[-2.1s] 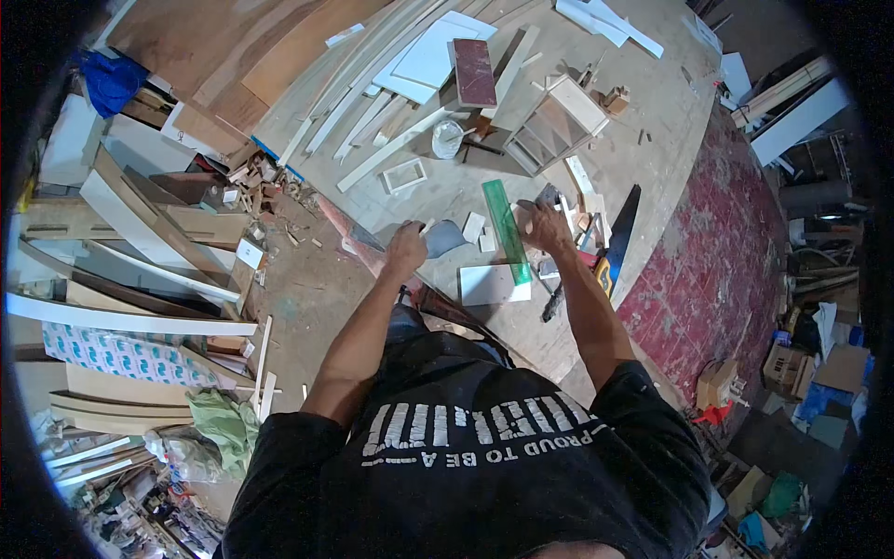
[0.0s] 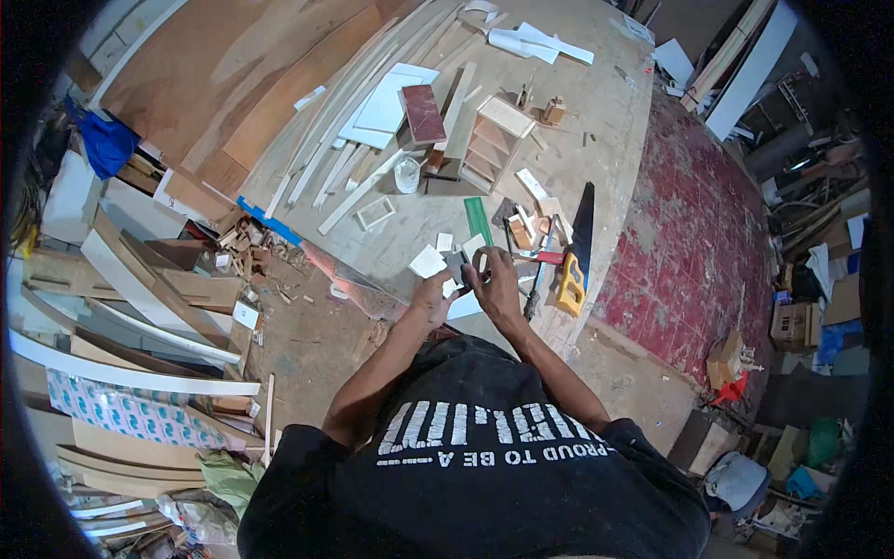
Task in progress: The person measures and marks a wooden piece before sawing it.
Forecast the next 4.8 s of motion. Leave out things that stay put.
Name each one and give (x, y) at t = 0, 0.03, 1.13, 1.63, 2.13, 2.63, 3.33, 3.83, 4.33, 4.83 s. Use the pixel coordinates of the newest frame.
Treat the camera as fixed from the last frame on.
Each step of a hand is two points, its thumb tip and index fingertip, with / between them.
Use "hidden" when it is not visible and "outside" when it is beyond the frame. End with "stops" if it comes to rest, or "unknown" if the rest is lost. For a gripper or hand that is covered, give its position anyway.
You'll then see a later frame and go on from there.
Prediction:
thin rectangular wooden panel: (429, 264) (429, 264) (431, 245) (440, 249) (443, 250) (442, 250) (460, 280) (465, 269) (485, 271) (479, 265)
grey sandpaper sheet: (455, 266) (455, 266) (465, 241) (472, 250) (475, 248) (475, 249) (485, 263) (498, 264) (496, 228) (509, 255)
left hand: (459, 268)/(454, 255) (457, 268)/(452, 255) (452, 245)/(451, 233) (463, 248)/(465, 242) (470, 250)/(473, 240) (465, 254)/(465, 244) (475, 276)/(478, 273) (479, 277)/(482, 269) (490, 272)/(494, 268) (495, 259)/(495, 245)
right hand: (468, 268)/(479, 257) (468, 269)/(480, 256) (471, 260)/(488, 241) (476, 257)/(487, 238) (482, 259)/(480, 249) (475, 266)/(480, 253) (496, 268)/(486, 259) (502, 265)/(495, 255) (505, 248)/(499, 237) (516, 266)/(505, 255)

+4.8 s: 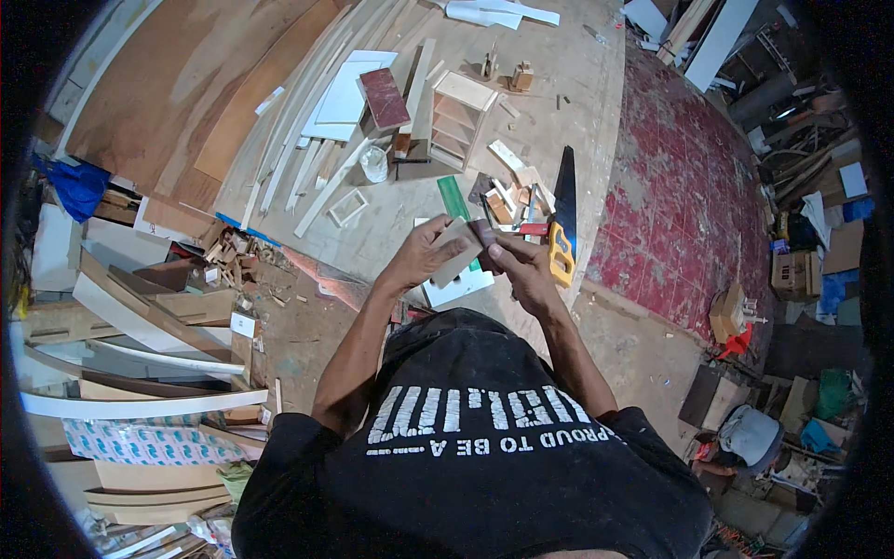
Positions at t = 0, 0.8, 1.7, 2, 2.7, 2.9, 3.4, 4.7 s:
thin rectangular wooden panel: (454, 252) (434, 273) (429, 289) (429, 292) (437, 285) (435, 283) (428, 274) (435, 273)
grey sandpaper sheet: (483, 238) (439, 256) (446, 251) (446, 251) (468, 250) (441, 240) (504, 240) (450, 273)
small pale wooden sanding block: hidden (429, 251) (433, 251) (432, 252) (455, 248) (426, 242) (491, 237) (440, 272)
left hand: (469, 244)/(469, 227) (436, 284)/(447, 258) (410, 249)/(457, 271) (412, 248)/(452, 269) (427, 248)/(459, 270) (416, 238)/(452, 256) (404, 234)/(451, 258) (446, 275)/(448, 258)
right hand: (492, 249)/(480, 238) (460, 267)/(454, 247) (459, 286)/(446, 259) (462, 284)/(451, 258) (468, 279)/(452, 253) (451, 278)/(437, 253) (490, 268)/(482, 247) (463, 291)/(455, 267)

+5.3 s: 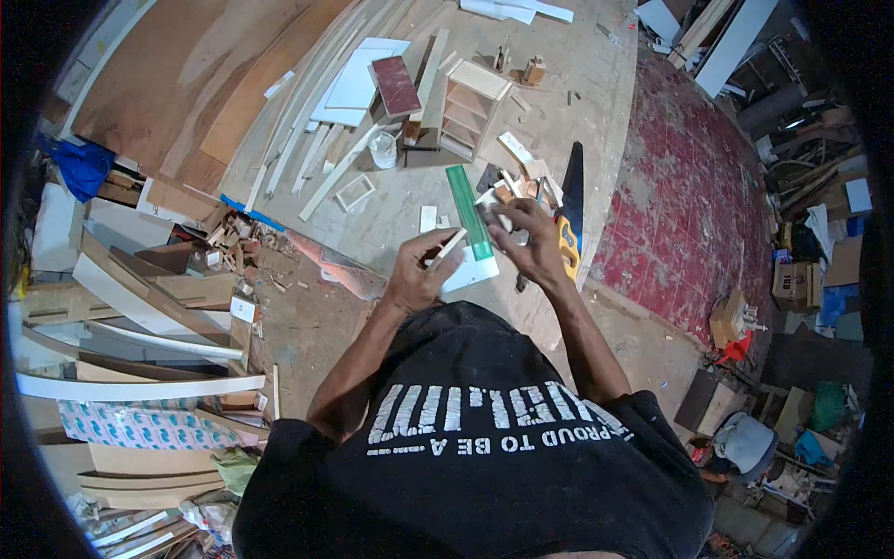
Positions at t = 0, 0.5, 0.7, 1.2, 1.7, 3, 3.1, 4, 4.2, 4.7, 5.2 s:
thin rectangular wooden panel: (447, 249) (442, 254) (432, 237) (424, 202) (428, 208) (441, 223) (446, 229) (422, 233) (374, 231) (375, 203) (365, 199)
grey sandpaper sheet: (494, 212) (460, 213) (494, 197) (443, 224) (500, 197) (483, 234) (490, 195) (461, 204) (436, 220) (453, 217) (453, 217)
small pale wooden sanding block: (486, 208) (450, 209) (486, 192) (436, 218) (498, 186) hidden hidden hidden (434, 216) (448, 216) (448, 216)
left hand: (458, 253)/(464, 226) (411, 213)/(460, 228) (392, 209)/(453, 213) (408, 198)/(426, 181) (423, 204)/(418, 180) (443, 220)/(442, 208) (449, 224)/(448, 211) (415, 232)/(414, 222) (370, 235)/(368, 229) (367, 213)/(362, 210) (358, 216)/(351, 209)
right hand: (492, 235)/(493, 211) (469, 245)/(464, 214) (489, 230)/(494, 200) (449, 252)/(452, 221) (498, 216)/(503, 197) (483, 235)/(481, 219) (490, 218)/(489, 203) (455, 211)/(461, 198) (445, 228)/(446, 212) (389, 201)/(387, 193) (382, 196)/(381, 187)

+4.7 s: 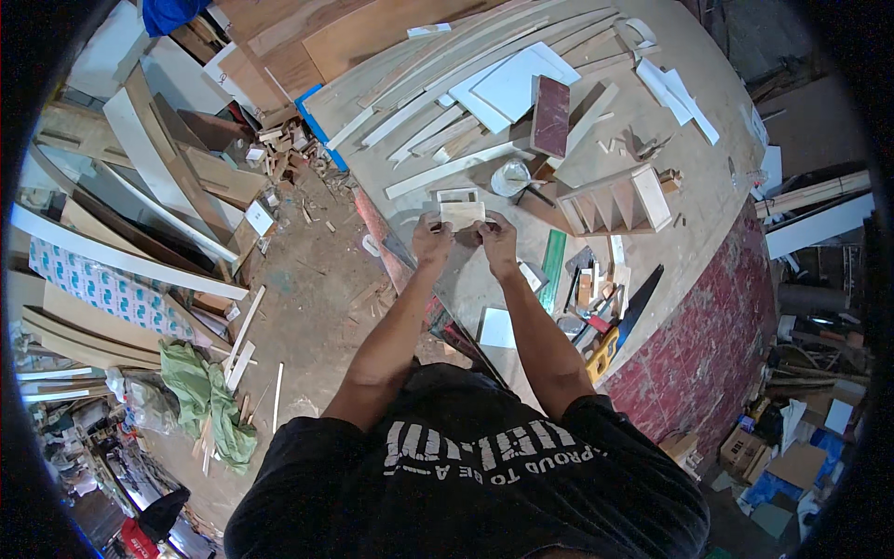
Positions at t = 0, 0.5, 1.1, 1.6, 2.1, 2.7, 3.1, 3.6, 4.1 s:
left hand: (449, 221)/(445, 214) (440, 219)/(436, 208) (442, 218)/(436, 206) (441, 218)/(433, 207) (438, 212)/(429, 197) (435, 219)/(429, 199) (441, 225)/(438, 215) stops

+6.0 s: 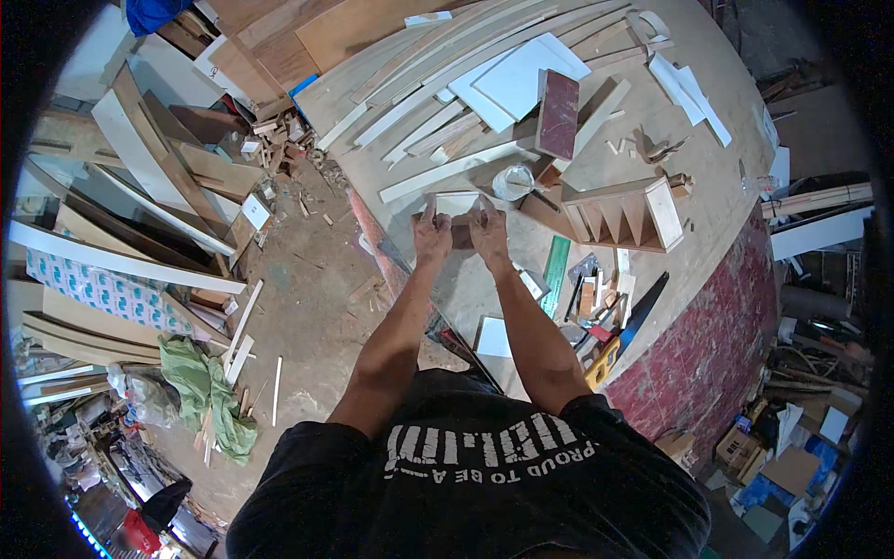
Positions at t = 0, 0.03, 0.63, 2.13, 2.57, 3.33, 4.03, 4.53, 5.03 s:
left hand: (446, 218)/(431, 195) (447, 217)/(431, 195) (442, 216)/(427, 195) (428, 227)/(422, 207) (425, 230)/(415, 206) (460, 227)/(457, 181) (452, 227)/(438, 170) (382, 298)/(375, 295) (405, 290)/(404, 291)
right hand: (470, 219)/(482, 196) (470, 218)/(482, 195) (465, 221)/(479, 197) (467, 232)/(468, 203) (472, 236)/(477, 207) (514, 345)/(527, 319) (515, 352)/(531, 327) (519, 351)/(533, 329) (525, 338)/(534, 325)

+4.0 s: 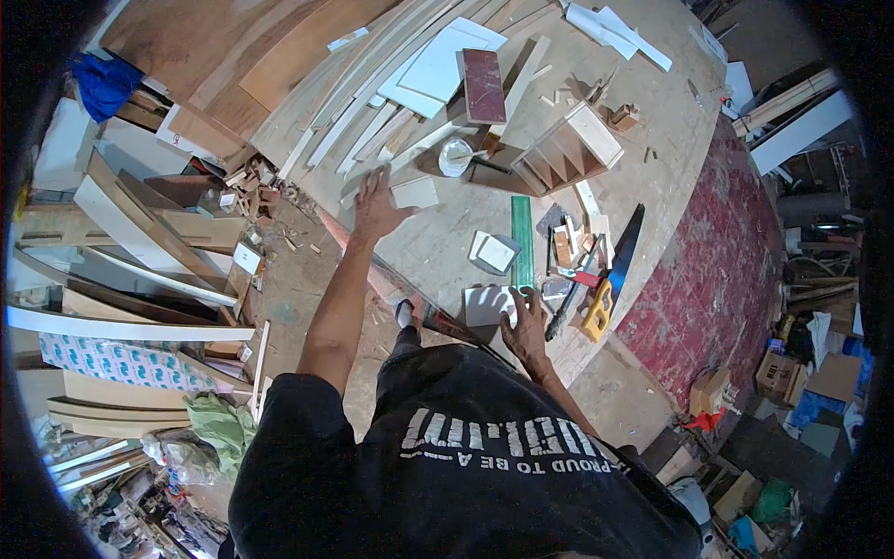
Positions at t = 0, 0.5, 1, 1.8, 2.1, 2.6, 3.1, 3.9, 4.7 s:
left hand: (414, 216)/(387, 169) (372, 302)/(366, 301) (392, 290)/(392, 291) (339, 398)/(337, 404) (349, 406)/(344, 409) (339, 397)/(333, 399) (340, 362)/(332, 361) (412, 222)/(416, 195) (413, 215)/(417, 191)
right hand: (505, 317)/(513, 289) (510, 316)/(517, 291) (514, 304)/(520, 289) (414, 205)/(442, 165) (405, 202)/(435, 162) (407, 203)/(434, 162) (417, 223)/(450, 180) (505, 330)/(543, 303) (507, 337)/(540, 311)

